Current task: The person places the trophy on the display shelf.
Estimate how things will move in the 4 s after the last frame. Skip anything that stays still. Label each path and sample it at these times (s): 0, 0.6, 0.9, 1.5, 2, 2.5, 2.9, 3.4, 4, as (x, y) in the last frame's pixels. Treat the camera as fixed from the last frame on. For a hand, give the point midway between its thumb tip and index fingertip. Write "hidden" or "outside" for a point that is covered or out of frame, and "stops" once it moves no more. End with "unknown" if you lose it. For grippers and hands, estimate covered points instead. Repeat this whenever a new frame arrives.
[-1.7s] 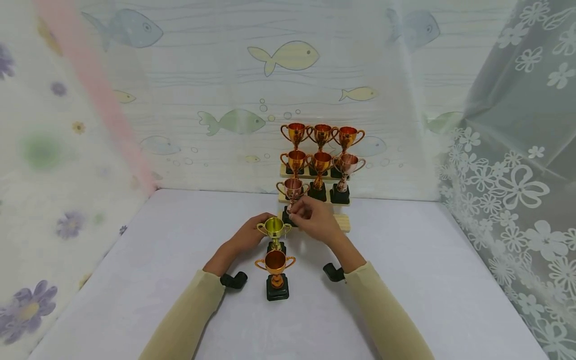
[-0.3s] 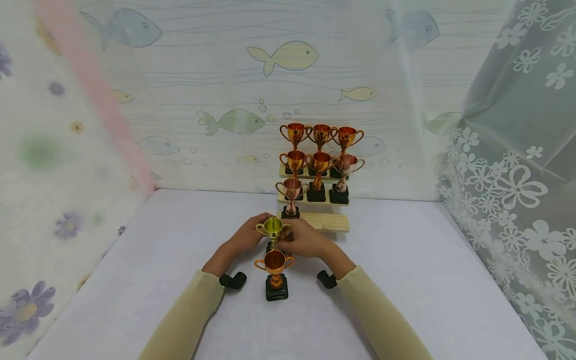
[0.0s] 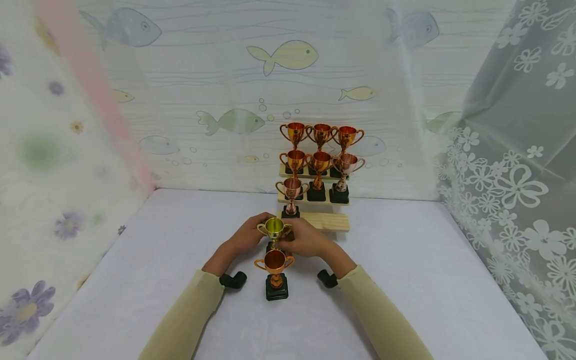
yellow-gold trophy with black base: (275, 237) (280, 236) (284, 235) (297, 230) (309, 219) (318, 210) (320, 205) stops
right hand: (270, 240) (275, 238) (279, 237) (292, 227) (305, 220) (316, 213) (317, 207) stops

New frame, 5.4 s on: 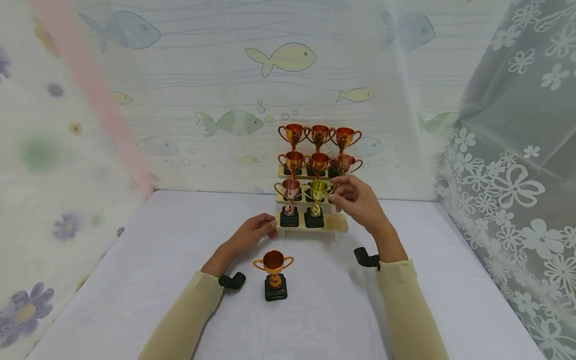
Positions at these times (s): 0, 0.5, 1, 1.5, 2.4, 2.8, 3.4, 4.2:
right hand: (328, 189) (325, 190) (307, 210) (292, 237) (278, 267) (273, 273) (268, 280) (270, 273)

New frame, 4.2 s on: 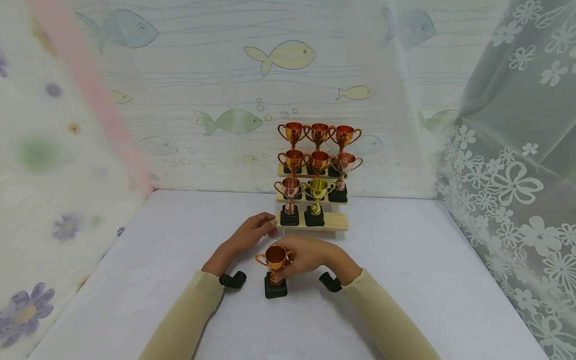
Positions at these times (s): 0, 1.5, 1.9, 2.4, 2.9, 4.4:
orange-bronze trophy with black base: (275, 271) (328, 233) (340, 220) (348, 210) (345, 205) (341, 204)
right hand: (271, 272) (322, 232) (336, 222) (344, 211) (341, 206) (338, 206)

